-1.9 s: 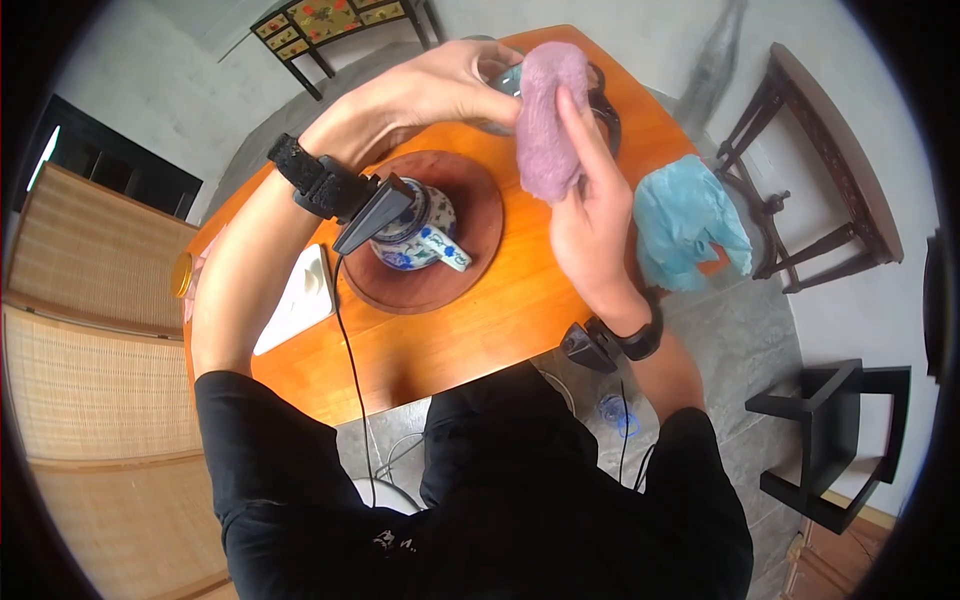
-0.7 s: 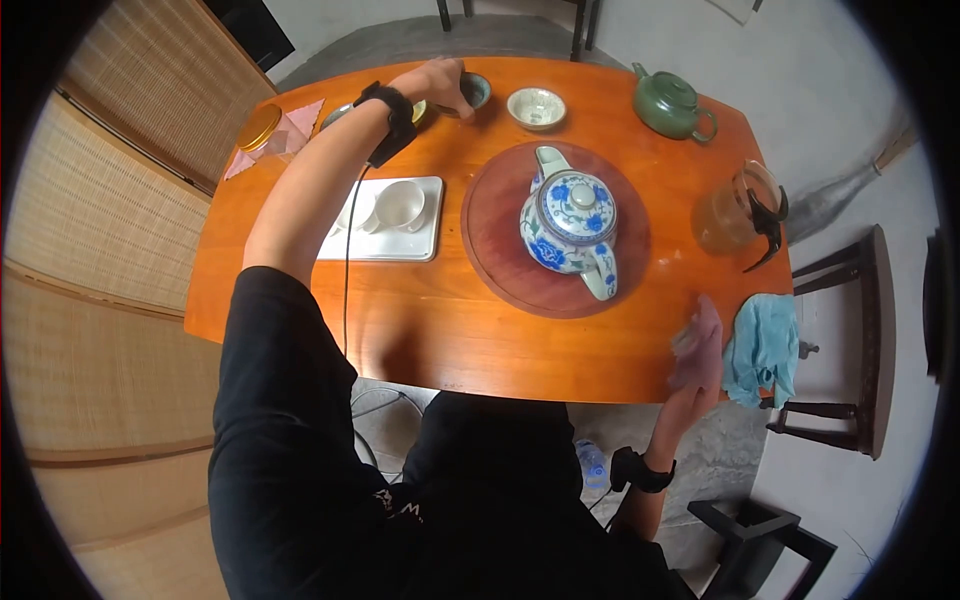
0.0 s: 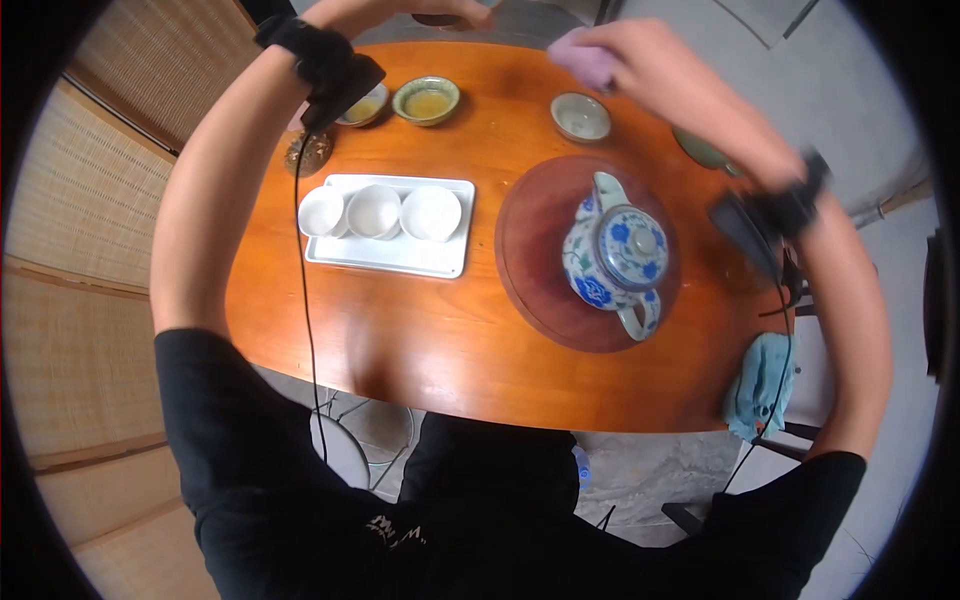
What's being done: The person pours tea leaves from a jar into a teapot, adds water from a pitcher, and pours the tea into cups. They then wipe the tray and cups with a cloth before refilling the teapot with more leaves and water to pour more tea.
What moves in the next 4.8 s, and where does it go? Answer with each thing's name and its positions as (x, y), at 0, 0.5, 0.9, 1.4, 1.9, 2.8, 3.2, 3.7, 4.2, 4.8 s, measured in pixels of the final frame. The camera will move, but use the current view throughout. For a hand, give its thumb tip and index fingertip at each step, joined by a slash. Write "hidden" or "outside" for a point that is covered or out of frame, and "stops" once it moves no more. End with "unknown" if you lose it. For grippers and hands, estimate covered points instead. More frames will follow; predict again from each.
purple cloth: (582, 60) (480, 114) (502, 48) (721, 7) (780, 382) (738, 388) (690, 406) stops
blue glazed teacup: (438, 18) (392, 39) (393, 27) outside (735, 346) (530, 67) (509, 93) stops
yellow-green glazed teacup: (426, 102) (426, 102) (426, 102) (426, 102) (426, 102) (426, 102) (426, 102) (426, 102) (438, 93) (464, 56)
left hand: (483, 21)/outside (411, 42)/(417, 7) (406, 18)/outside outside (813, 470)/(751, 185) (523, 106)/(533, 39) (512, 119)/(508, 76) (474, 120)/(480, 49) (426, 130)/(436, 68) (458, 86)/(474, 37)
right hand: (607, 70)/(582, 58) (503, 126)/(488, 125) (504, 43)/(515, 49) (756, 12)/outside (785, 410)/(828, 373) (750, 413)/(755, 380) (696, 416)/(699, 397) stops

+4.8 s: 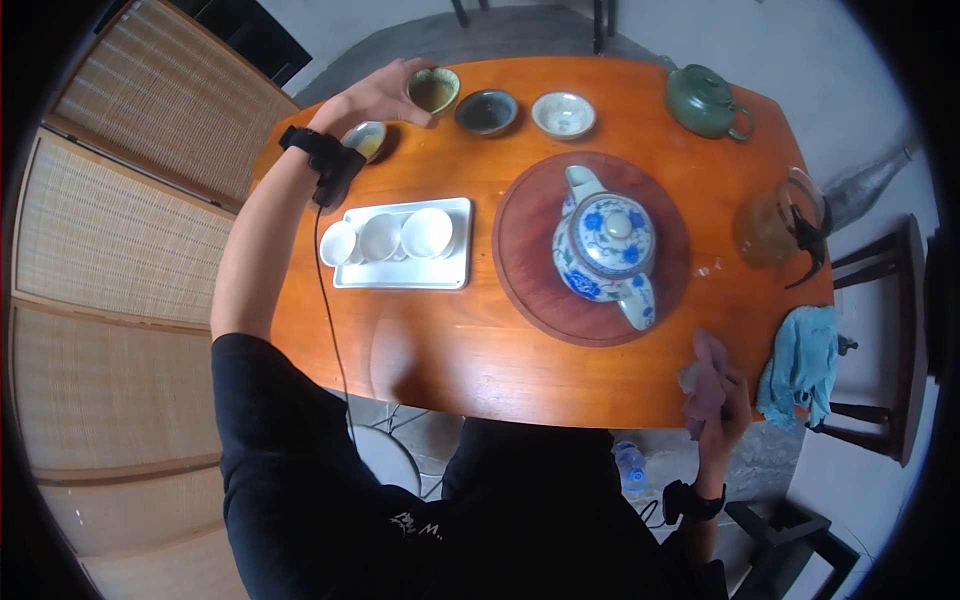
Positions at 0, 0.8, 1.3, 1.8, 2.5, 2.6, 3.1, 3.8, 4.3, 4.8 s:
yellow-green glazed teacup: (432, 91) (721, 112) (773, 147) (797, 163) (806, 175) (808, 176) (812, 175) (823, 186) (832, 194) (835, 193)
left hand: (430, 121)/(438, 72) (711, 147)/(713, 76) (764, 175)/(754, 113) (781, 190)/(780, 129) (787, 201)/(797, 131) (788, 202)/(800, 132) (784, 188)/(810, 136) (801, 180)/(837, 151) (811, 177)/(857, 171) (817, 166)/(866, 174)

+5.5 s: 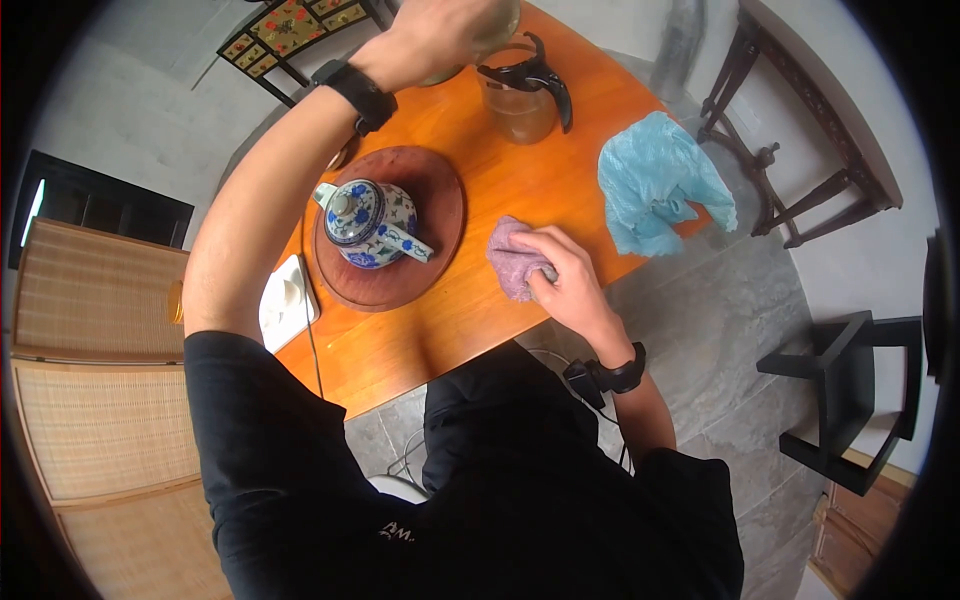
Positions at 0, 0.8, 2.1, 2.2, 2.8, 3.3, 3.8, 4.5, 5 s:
purple cloth: (513, 258) (484, 68) (464, 154) (430, 153) (198, 243) (271, 245) (172, 192) (546, 311) (563, 283)
yellow-green glazed teacup: (499, 21) (427, 75) (373, 77) (275, 117) (223, 497) (241, 489) (172, 344) (255, 221) (255, 225)
left hand: (474, 37)/outside (457, 101)/(482, 46) (384, 152)/(364, 43) (283, 182)/(250, 95) (233, 507)/(205, 482) (252, 499)/(225, 476) (185, 376)/(159, 341) (261, 241)/(249, 226) (240, 270)/(220, 239)
right hand: (542, 267)/(522, 236) (525, 101)/(481, 52) (476, 137)/(455, 117) (430, 137)/(404, 127) (195, 241)/(206, 234) (270, 238)/(273, 238) (169, 179)/(166, 184) (571, 323)/(552, 296) (575, 292)/(572, 265)

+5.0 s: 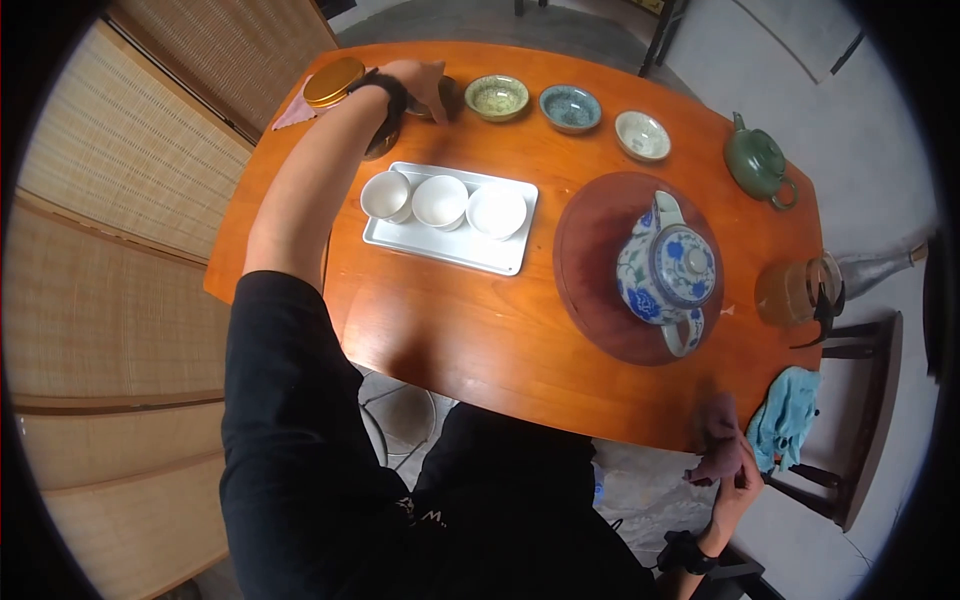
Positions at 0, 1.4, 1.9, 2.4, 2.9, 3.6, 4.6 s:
purple cloth: (718, 447) (730, 426) (732, 429) (733, 433) (733, 433) (734, 431) (853, 381)
gray-green glazed teacup: (441, 96) (845, 269) (853, 290) (865, 316) (864, 310) (868, 319) (888, 388)
left hand: (437, 122)/(437, 67) (811, 261)/(812, 213) (820, 275)/(828, 229) (831, 284)/(859, 251) (844, 269)/(869, 263) (842, 277)/(872, 260) (891, 370)/(867, 334)
right hand: (723, 462)/(732, 442) (733, 441)/(746, 422) (731, 447)/(744, 428) (732, 448)/(746, 430) (732, 448)/(745, 430) (734, 447)/(747, 429) (861, 383)/(878, 366)

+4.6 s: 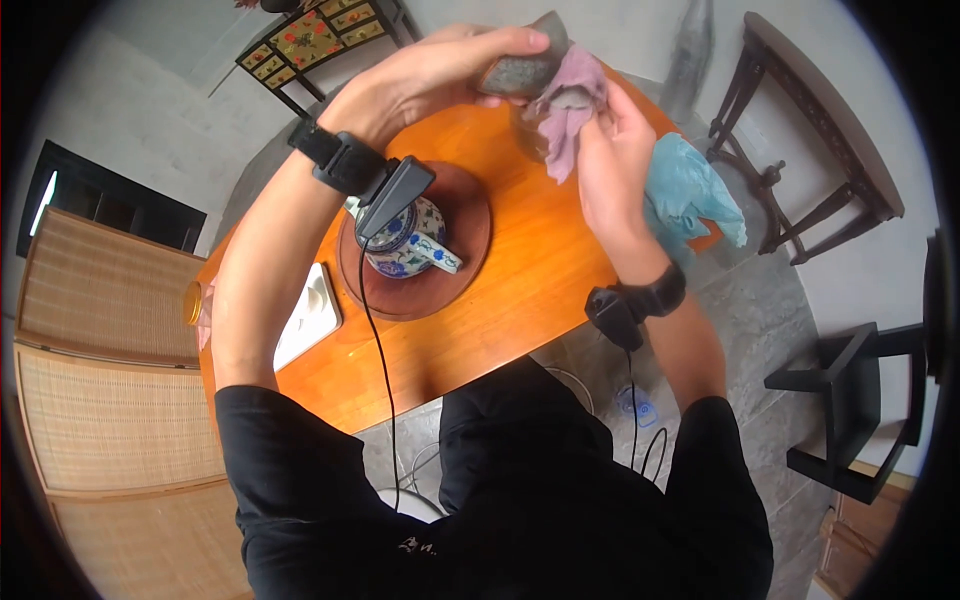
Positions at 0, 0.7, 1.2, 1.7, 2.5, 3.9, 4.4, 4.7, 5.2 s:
purple cloth: (569, 108) (537, 139) (522, 123) (362, 191) (245, 265) (548, 215) (354, 118) (368, 116) (369, 137)
gray-green glazed teacup: (528, 63) (485, 121) (460, 58) (265, 154) (195, 461) (249, 256) stops
cream glazed teacup: (353, 164) (353, 164) (353, 164) (353, 164) (353, 164) (353, 164) (353, 164) (354, 162) (275, 139)
left hand: (552, 45)/(542, 64) (516, 108)/(518, 71) (449, 62)/(484, 60) (240, 183)/(236, 134) (208, 468)/(188, 458) (258, 266)/(246, 260) (364, 181)/(362, 132) (361, 176)/(370, 138) (286, 160)/(282, 121)
right hand: (583, 95)/(578, 60) (569, 139)/(533, 100) (531, 115)/(522, 73) (349, 169)/(335, 154) (243, 259)/(236, 257) (593, 222)/(593, 186) (351, 99)/(347, 102) (363, 101)/(362, 115) (359, 130)/(360, 129)

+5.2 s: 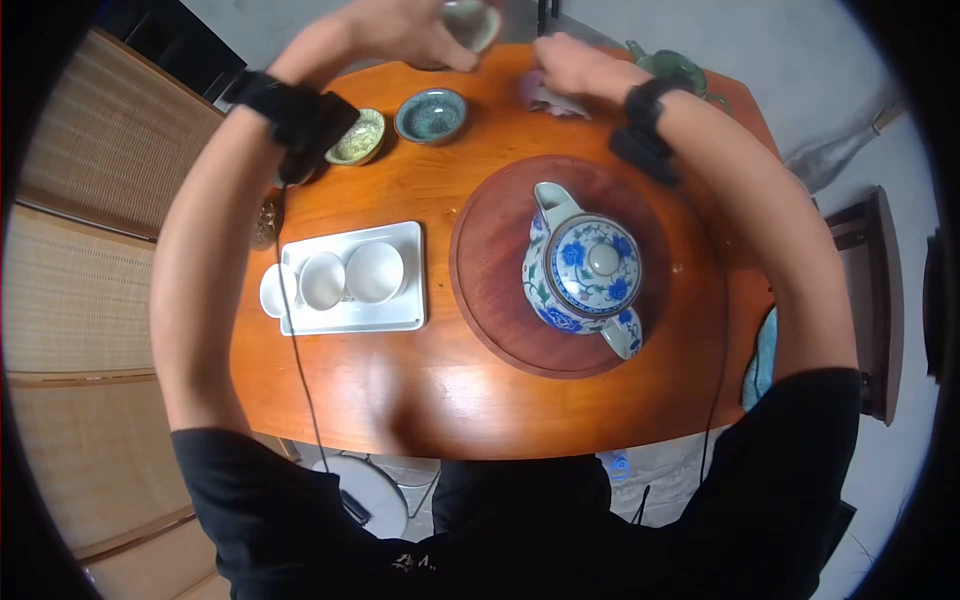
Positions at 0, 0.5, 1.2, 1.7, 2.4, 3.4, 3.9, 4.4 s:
purple cloth: (547, 93) (549, 137) (535, 34) (608, 113) (763, 413) (720, 346) stops
cream glazed teacup: (466, 26) (392, 74) (420, 36) (545, 16) (524, 80) (527, 108) (516, 107) (516, 107)
left hand: (473, 70)/(485, 5) (412, 118)/(419, 46) (424, 22)/outside (581, 55)/outside (552, 98)/(541, 49) (561, 120)/(518, 80) (128, 396)/(169, 368) (246, 471)/(260, 470)
right hand: (546, 79)/(542, 76) (544, 138)/(527, 143) (539, 38)/(513, 33) (629, 85)/(578, 57) (782, 410)/(781, 371) (729, 352)/(740, 343) (711, 423)/(707, 454) (687, 423)/(680, 444)

